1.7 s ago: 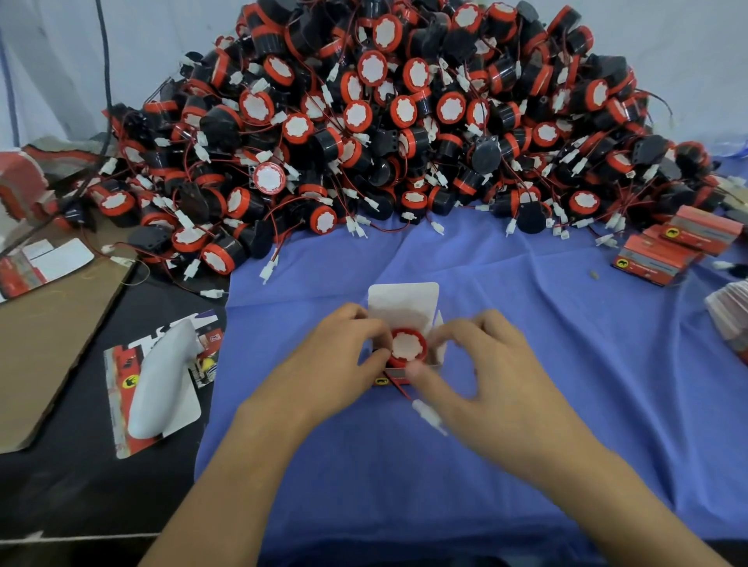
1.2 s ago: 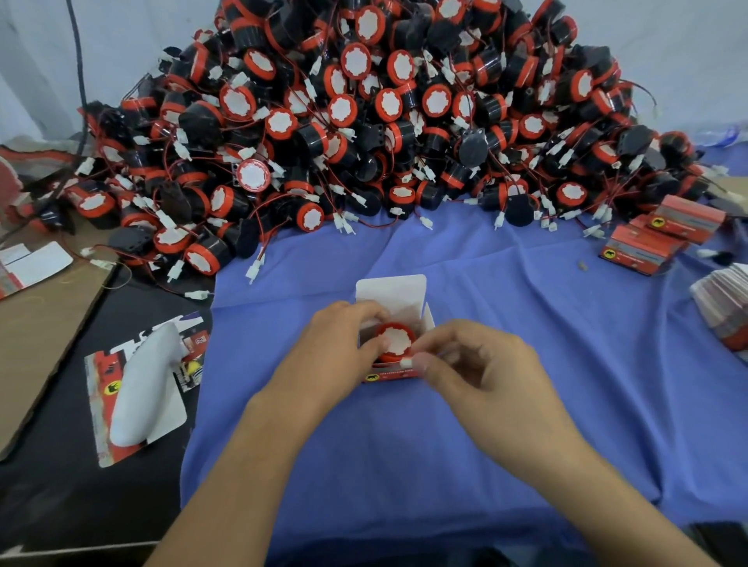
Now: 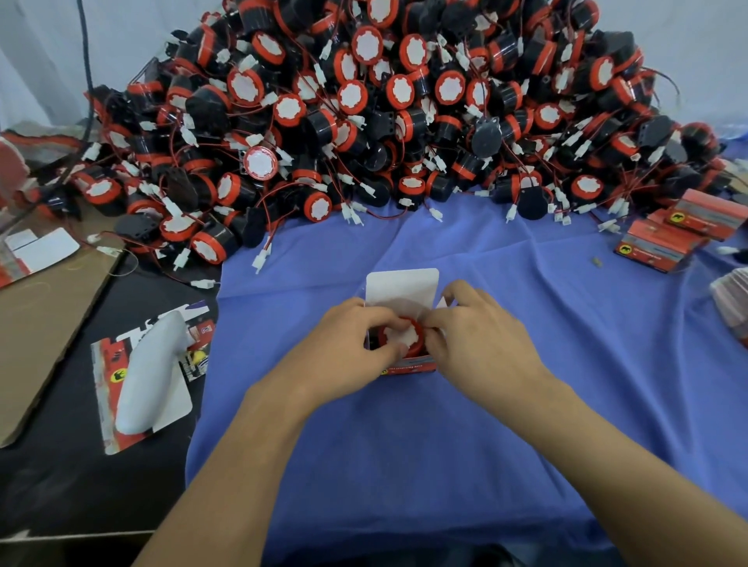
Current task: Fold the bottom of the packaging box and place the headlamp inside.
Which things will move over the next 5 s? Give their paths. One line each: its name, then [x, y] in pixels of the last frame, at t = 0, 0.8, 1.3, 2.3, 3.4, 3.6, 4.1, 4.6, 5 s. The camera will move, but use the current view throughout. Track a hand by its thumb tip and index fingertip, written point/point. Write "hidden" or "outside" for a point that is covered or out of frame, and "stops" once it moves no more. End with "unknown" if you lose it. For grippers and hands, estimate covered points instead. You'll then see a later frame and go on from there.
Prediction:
red cardboard packaging box: [404, 351] [404, 359] [404, 356] [401, 353] [397, 349] [404, 352] [521, 306] [654, 259] [642, 253]
left hand: [405, 342]/[415, 326] [399, 328]/[388, 300] [406, 369]/[403, 333] [391, 363]/[389, 354] [362, 410]/[383, 365] [383, 367]/[381, 343] [493, 317]/[507, 293] [635, 287]/[647, 243] [625, 277]/[631, 231]
right hand: [430, 322]/[415, 323] [436, 331]/[424, 309] [431, 360]/[414, 330] [423, 376]/[407, 341] [422, 400]/[407, 334] [425, 403]/[415, 336] [540, 351]/[528, 300] [658, 293]/[662, 250] [652, 289]/[666, 243]

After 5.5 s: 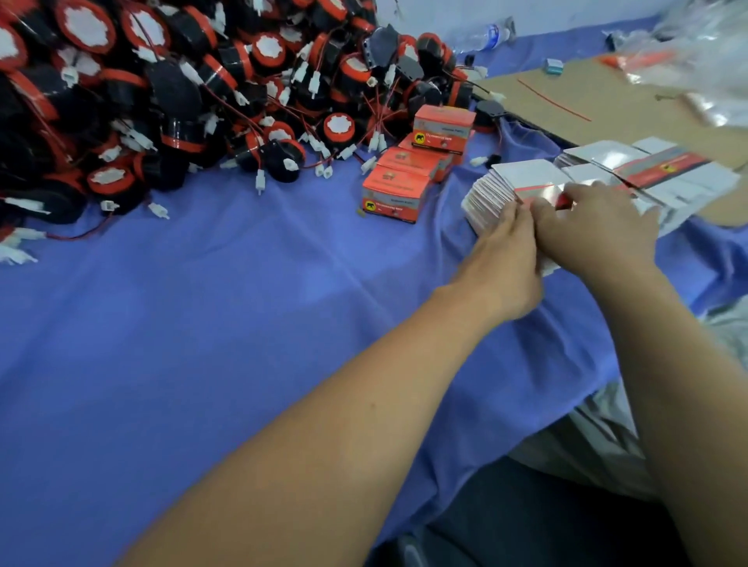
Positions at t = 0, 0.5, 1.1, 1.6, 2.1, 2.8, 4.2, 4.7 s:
red cardboard packaging box: [555, 194] [538, 195] [244, 300] outside outside outside outside outside
left hand: [521, 268]/[523, 216] [487, 201]/[477, 206] [204, 346]/[236, 300] outside outside outside outside outside
right hand: [547, 204]/[557, 220] [520, 212]/[506, 211] [271, 360]/[292, 265] [54, 447]/outside outside outside outside outside

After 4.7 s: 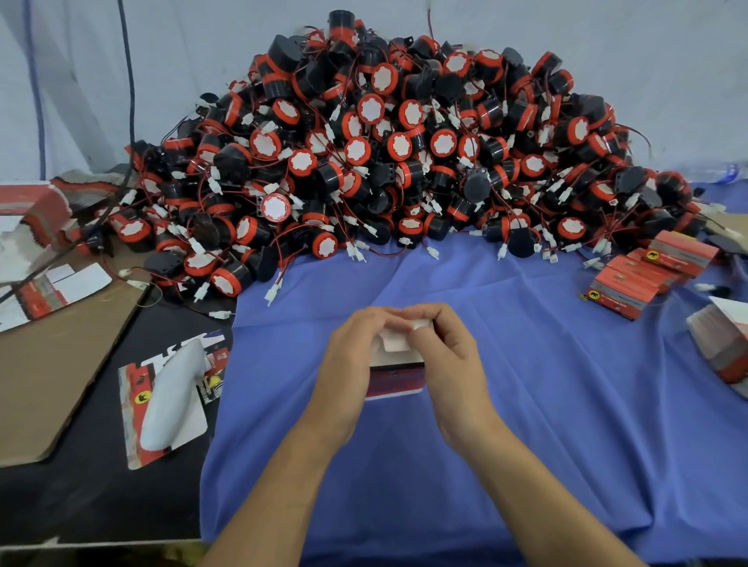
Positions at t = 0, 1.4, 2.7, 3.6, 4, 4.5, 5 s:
red cardboard packaging box: [395, 358] [411, 372] stops
red and black headlamp: [410, 227] [410, 227] [410, 227] [425, 238] [459, 238] [442, 293] [441, 337]
left hand: [390, 324]/[414, 323] [427, 386]/[412, 297] [410, 253]/[406, 232] [416, 248]/[418, 218] [384, 233]/[377, 213] [445, 320]/[399, 263] [481, 372]/[418, 310]
right hand: [412, 335]/[399, 324] [425, 322]/[403, 327] [418, 259]/[423, 244] [417, 254]/[425, 234] [451, 261]/[471, 229] [422, 317]/[463, 281] [425, 366]/[456, 341]

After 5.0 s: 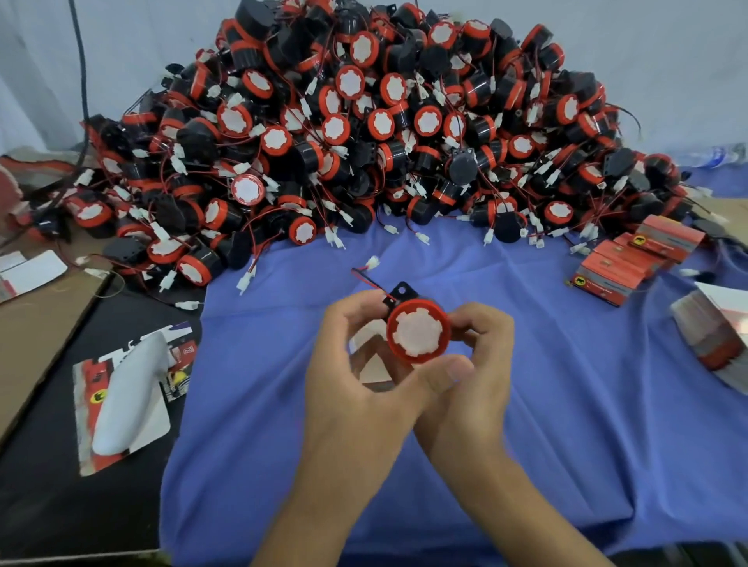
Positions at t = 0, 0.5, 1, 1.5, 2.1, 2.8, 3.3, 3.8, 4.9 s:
red cardboard packaging box: [374, 365] [374, 365] [374, 365] [374, 365] [387, 370] [390, 367] [377, 363] [381, 363] [394, 359]
red and black headlamp: [417, 331] [368, 306] [378, 325] [374, 339] [375, 354] [383, 353] [372, 353] [379, 355] [389, 353]
left hand: [458, 369]/[392, 301] [371, 330]/[370, 274] [384, 349]/[403, 293] [365, 359]/[398, 309] [375, 352]/[389, 359] [381, 366]/[394, 351] [379, 352]/[357, 307] [362, 355]/[361, 320] [367, 349]/[365, 354]
right hand: [400, 362]/[433, 335] [435, 310]/[455, 253] [409, 319]/[402, 327] [408, 334]/[389, 314] [373, 301]/[366, 301] [386, 333]/[388, 343] [392, 341]/[382, 340] [370, 352]/[367, 351] [380, 362]/[380, 336]

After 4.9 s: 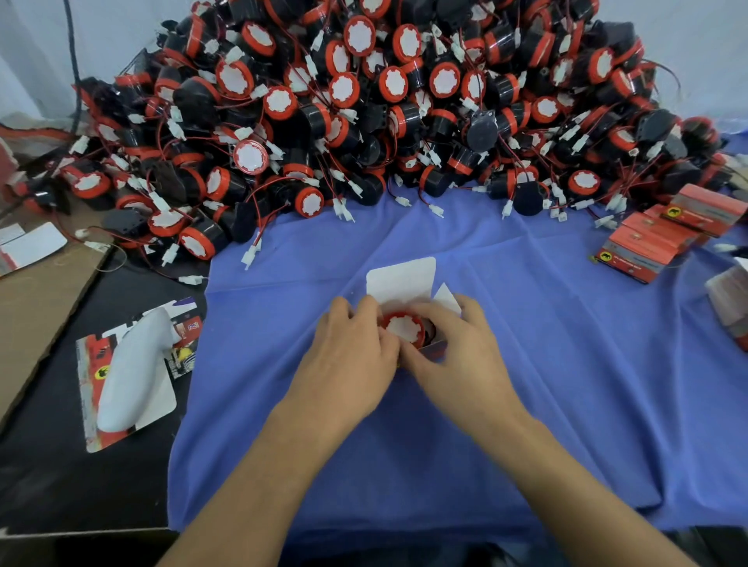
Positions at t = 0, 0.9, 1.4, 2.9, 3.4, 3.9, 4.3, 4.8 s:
red cardboard packaging box: [407, 337] [405, 342] [408, 350] [396, 351] [406, 349] [525, 289] [665, 229] [672, 228]
red and black headlamp: [403, 331] [404, 347] hidden hidden hidden hidden hidden hidden
left hand: [379, 327]/[377, 331] [385, 321]/[388, 309] [400, 385]/[391, 331] [342, 402]/[381, 349] [388, 375]/[385, 327] [490, 296]/[490, 267] [618, 260]/[632, 213] [653, 266]/[665, 224]
right hand: [394, 340]/[394, 313] [427, 330]/[427, 295] [416, 372]/[418, 325] [417, 372]/[407, 333] [425, 379]/[438, 314] [540, 336]/[534, 279] [658, 268]/[673, 226] [695, 283]/[733, 243]

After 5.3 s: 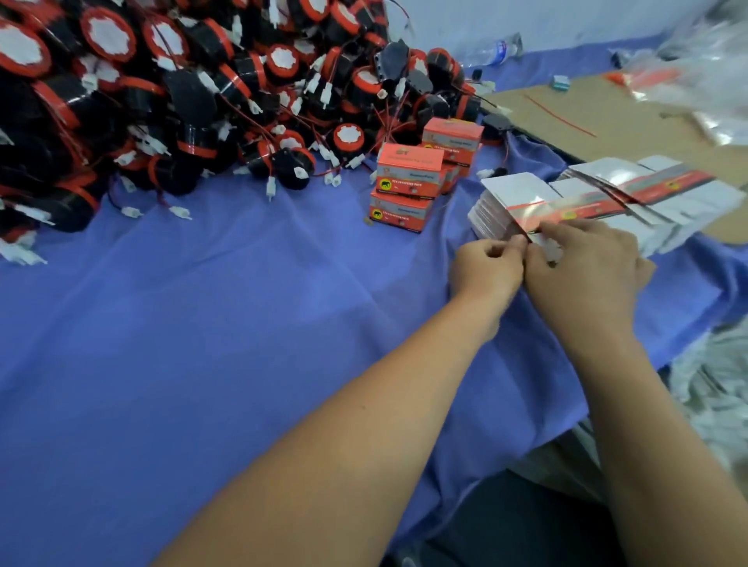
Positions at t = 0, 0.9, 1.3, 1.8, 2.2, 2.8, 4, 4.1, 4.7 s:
red cardboard packaging box: [567, 214] [450, 214] [77, 361] outside outside hidden hidden hidden hidden
left hand: [520, 241]/[528, 259] [409, 232]/[414, 237] [181, 356]/[186, 312] [2, 525]/outside outside outside outside outside outside
right hand: [536, 248]/[538, 233] [445, 268]/[505, 200] [218, 384]/[241, 285] [26, 515]/[46, 392] [61, 524]/outside outside outside outside outside

